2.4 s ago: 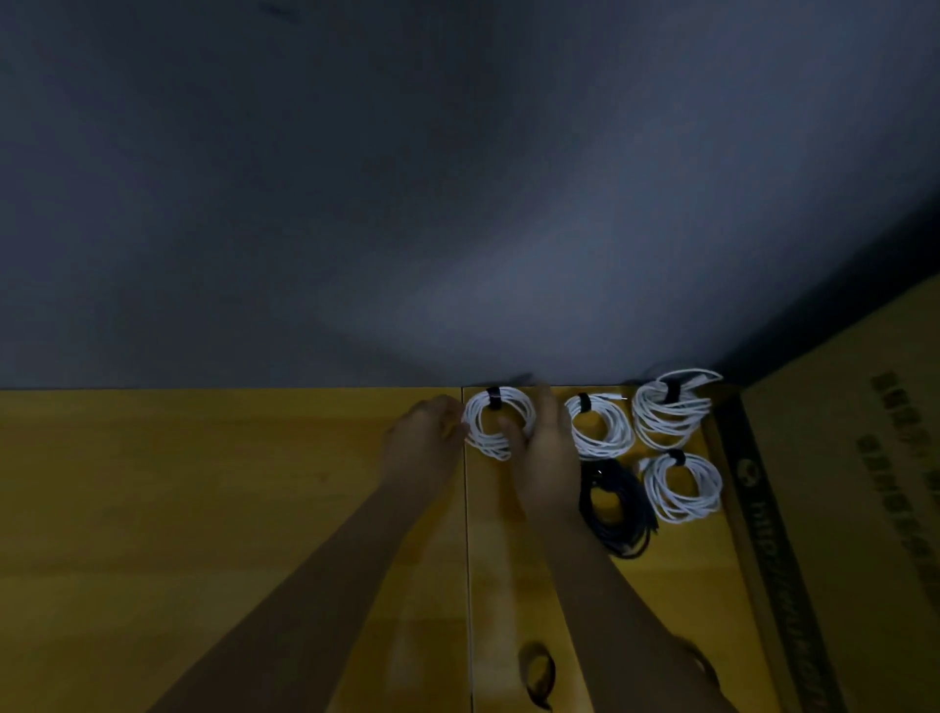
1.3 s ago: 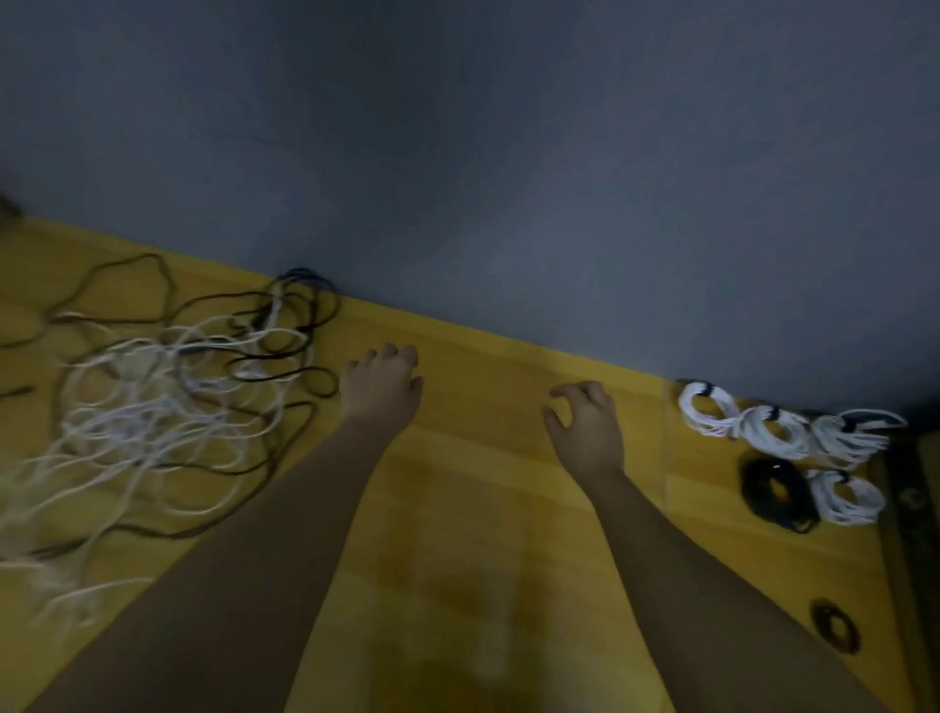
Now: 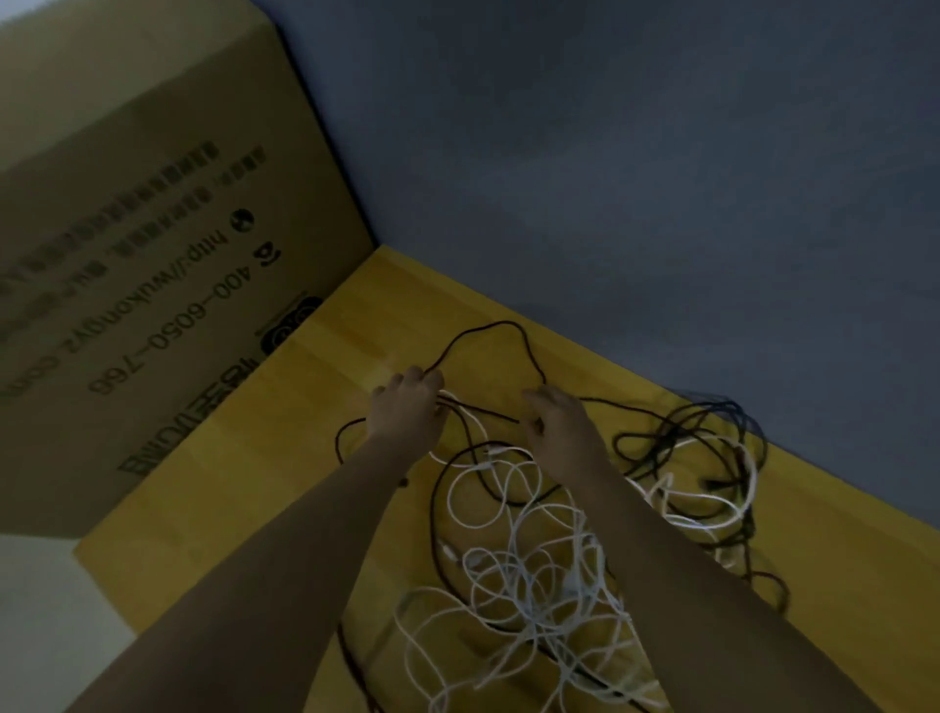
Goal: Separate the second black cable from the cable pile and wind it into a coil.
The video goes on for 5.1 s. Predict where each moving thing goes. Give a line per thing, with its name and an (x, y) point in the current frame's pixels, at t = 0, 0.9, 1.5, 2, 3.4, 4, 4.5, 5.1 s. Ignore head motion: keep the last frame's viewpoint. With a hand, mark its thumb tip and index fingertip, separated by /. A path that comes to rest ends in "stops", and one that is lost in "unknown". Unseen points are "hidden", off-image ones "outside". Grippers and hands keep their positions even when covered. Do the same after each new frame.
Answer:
long black cable: (470, 412) (343, 468) outside hidden hidden hidden hidden hidden
left hand: (446, 401)/(438, 380) (366, 468)/(381, 449) (486, 533)/(422, 502) unknown
right hand: (525, 417)/(523, 385) (396, 468)/(400, 468) (563, 465)/(513, 479) unknown

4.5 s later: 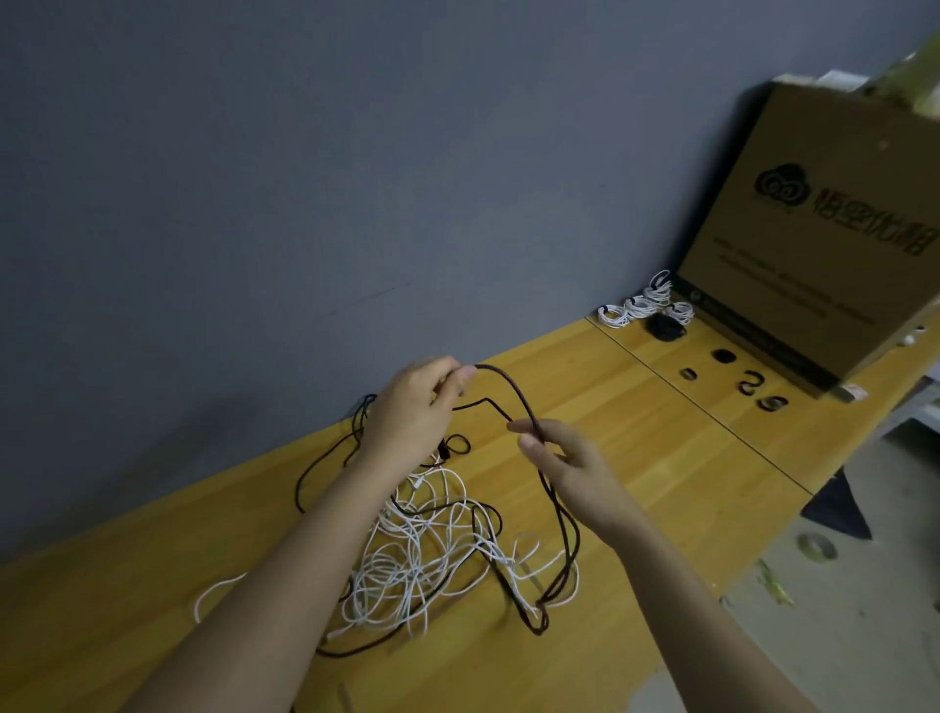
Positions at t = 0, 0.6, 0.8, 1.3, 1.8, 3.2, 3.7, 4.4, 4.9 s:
long black cable: (540, 448) (581, 457) (578, 467) (455, 396) (495, 374) (447, 535) (476, 446) (482, 301) (471, 438)
left hand: (468, 362)/(463, 393) (545, 435)/(550, 386) (529, 430)/(530, 422) (336, 337)/(317, 353) (384, 259)/(357, 192) (447, 488)/(436, 498) (444, 436)/(431, 481) (282, 67)/(312, 124) (437, 282)/(445, 327)
right hand: (527, 431)/(508, 429) (583, 376)/(555, 389) (578, 382)/(555, 399) (570, 351)/(563, 354) (449, 267)/(432, 279) (449, 527)/(441, 513) (461, 440)/(502, 432) (567, 375)/(565, 375) (475, 401)/(453, 395)

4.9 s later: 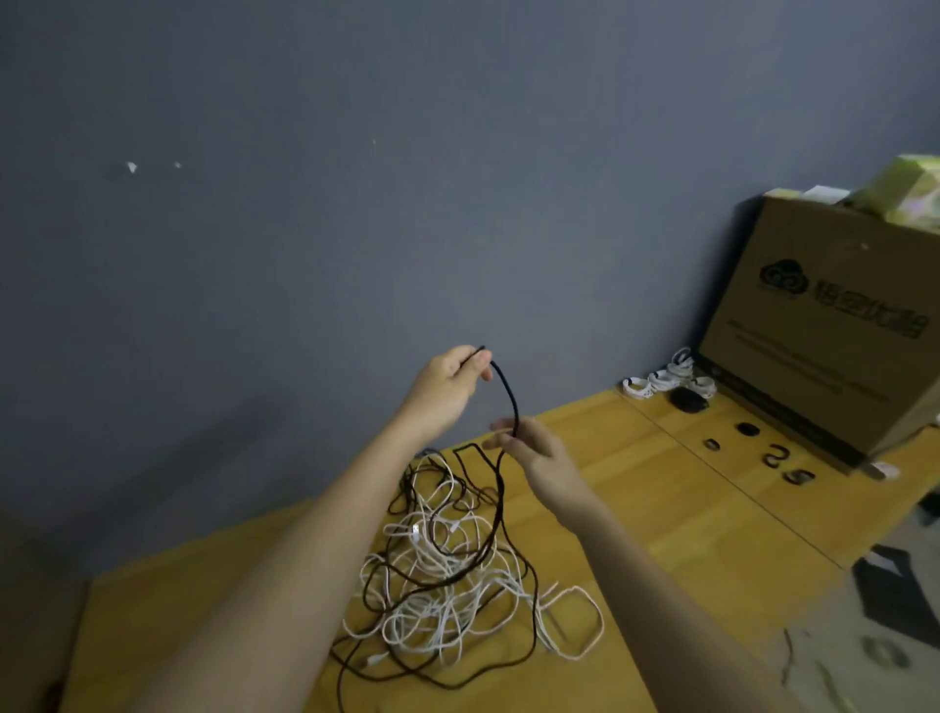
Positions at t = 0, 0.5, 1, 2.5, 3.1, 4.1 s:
long black cable: (502, 463) (541, 553) (514, 599) outside outside (480, 654)
left hand: (482, 348)/(486, 379) (450, 479)/(455, 509) (459, 507)/(465, 534) (534, 688)/(539, 664) (471, 631)/(468, 595) (450, 613)/(433, 627)
right hand: (506, 438)/(490, 433) (542, 511)/(535, 506) (502, 520)/(496, 520) outside (465, 700)/(464, 662) (465, 613)/(454, 599)

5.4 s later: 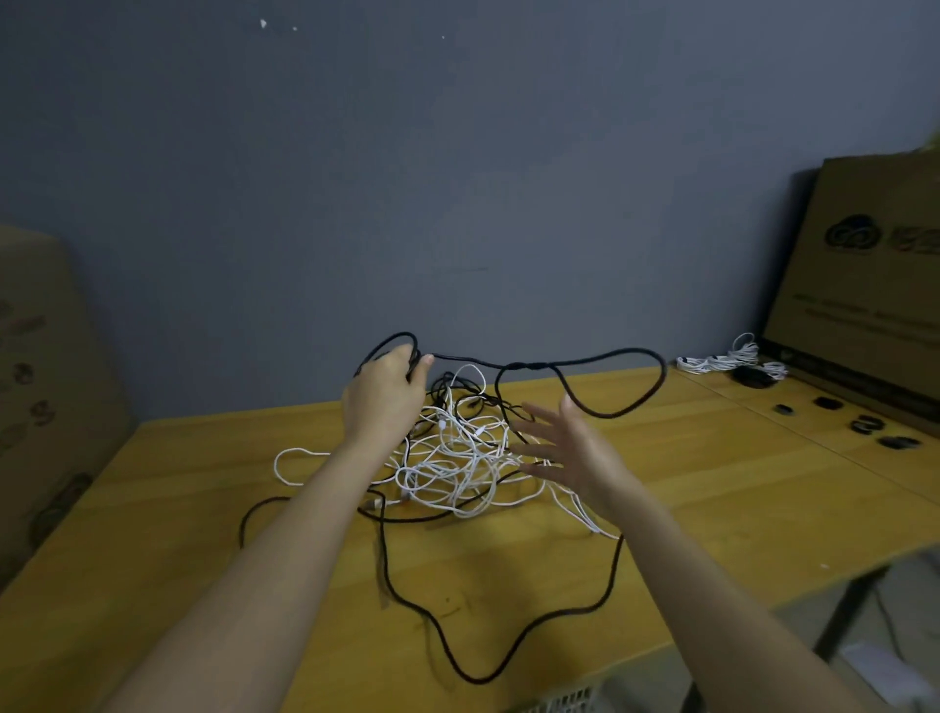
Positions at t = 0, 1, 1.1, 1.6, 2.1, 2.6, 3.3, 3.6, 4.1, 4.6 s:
long black cable: (507, 370) (505, 371) (499, 375) (469, 383) (474, 399) (473, 437) (515, 395) (478, 421) (464, 473) (503, 457)
left hand: (424, 350)/(405, 381) (447, 389)/(444, 422) (441, 389)/(437, 423) (435, 362)/(433, 398) (411, 351)/(427, 377) (371, 322)/(388, 349) (449, 370)/(441, 409) (434, 322)/(453, 359) (475, 405)/(457, 413) (477, 458)/(433, 462)
right hand: (556, 398)/(523, 401) (556, 376)/(553, 364) (552, 369)/(551, 362) (499, 371)/(518, 351) (511, 406)/(496, 394) (548, 383)/(541, 370) (520, 348)/(512, 336) (477, 443)/(468, 432) (489, 472)/(478, 454) (569, 439)/(570, 443)

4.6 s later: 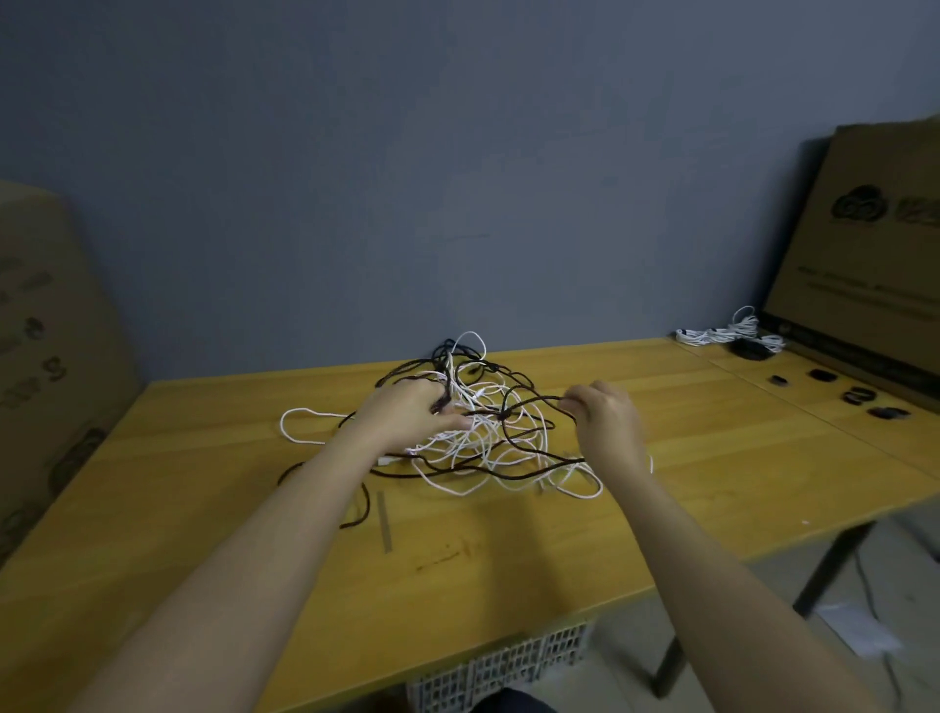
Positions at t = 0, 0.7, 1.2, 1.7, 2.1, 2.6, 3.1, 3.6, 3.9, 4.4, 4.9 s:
long black cable: (502, 415) (521, 218) (505, 285) (520, 263) (486, 289) (513, 287) (513, 93) (526, 261) (495, 288) (446, 315) (479, 345)
left hand: (477, 414)/(435, 417) (452, 225)/(432, 261) (477, 257)/(459, 304) (483, 245)/(464, 296) (463, 268)/(445, 294) (508, 248)/(492, 275) (497, 76)/(484, 126) (528, 218)/(503, 265) (479, 233)/(482, 264) (486, 307)/(467, 321) (499, 350)/(471, 365)
right hand: (566, 399)/(567, 404) (618, 208)/(601, 218) (525, 323)/(520, 285) (576, 245)/(557, 246) (534, 279)/(527, 281) (527, 292)/(519, 307) outside/(588, 8) (556, 194)/(551, 220) (498, 317)/(501, 307) (490, 399)/(480, 383) (524, 375)/(529, 368)

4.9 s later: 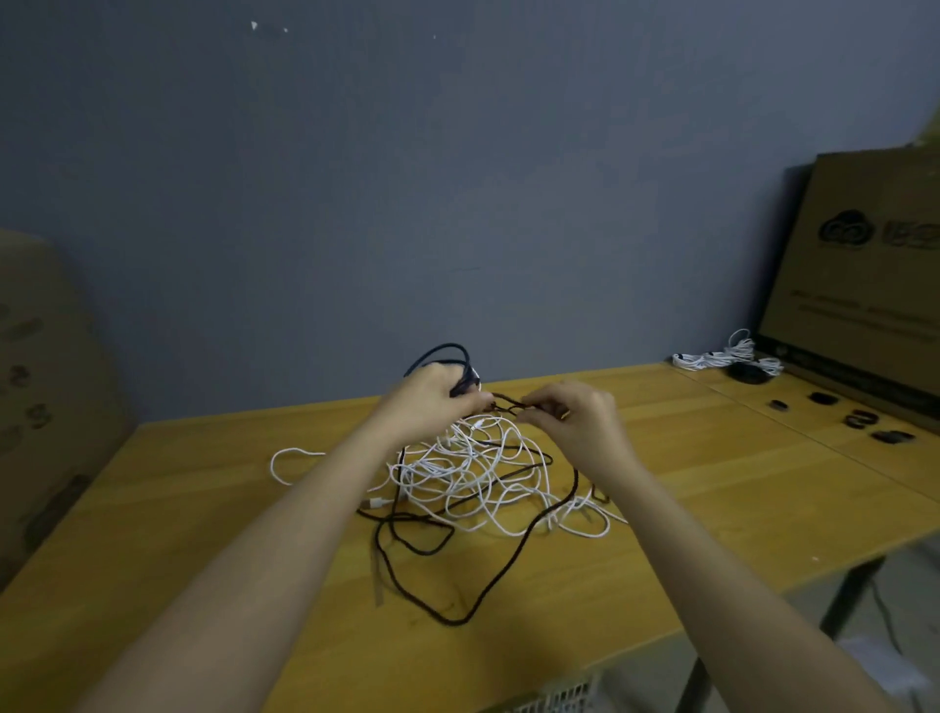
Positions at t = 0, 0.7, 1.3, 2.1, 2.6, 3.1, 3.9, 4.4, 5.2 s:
long black cable: (470, 385) (470, 296) (533, 376) (523, 350) (512, 406) (517, 366) (356, 344) (444, 344) (470, 374)
left hand: (491, 390)/(462, 405) (489, 289)/(469, 314) (549, 317)/(501, 361) (494, 300)/(505, 341) (537, 354)/(511, 387) (499, 319)/(494, 341) (313, 308)/(323, 332) (420, 302)/(421, 320) (429, 333)/(440, 368)
right hand: (517, 415)/(522, 407) (585, 346)/(563, 320) (520, 378)/(512, 351) (529, 355)/(511, 360) (527, 372)/(521, 381) (549, 375)/(523, 391) (668, 440)/(657, 441) (502, 415)/(499, 394) (557, 371)/(550, 373)

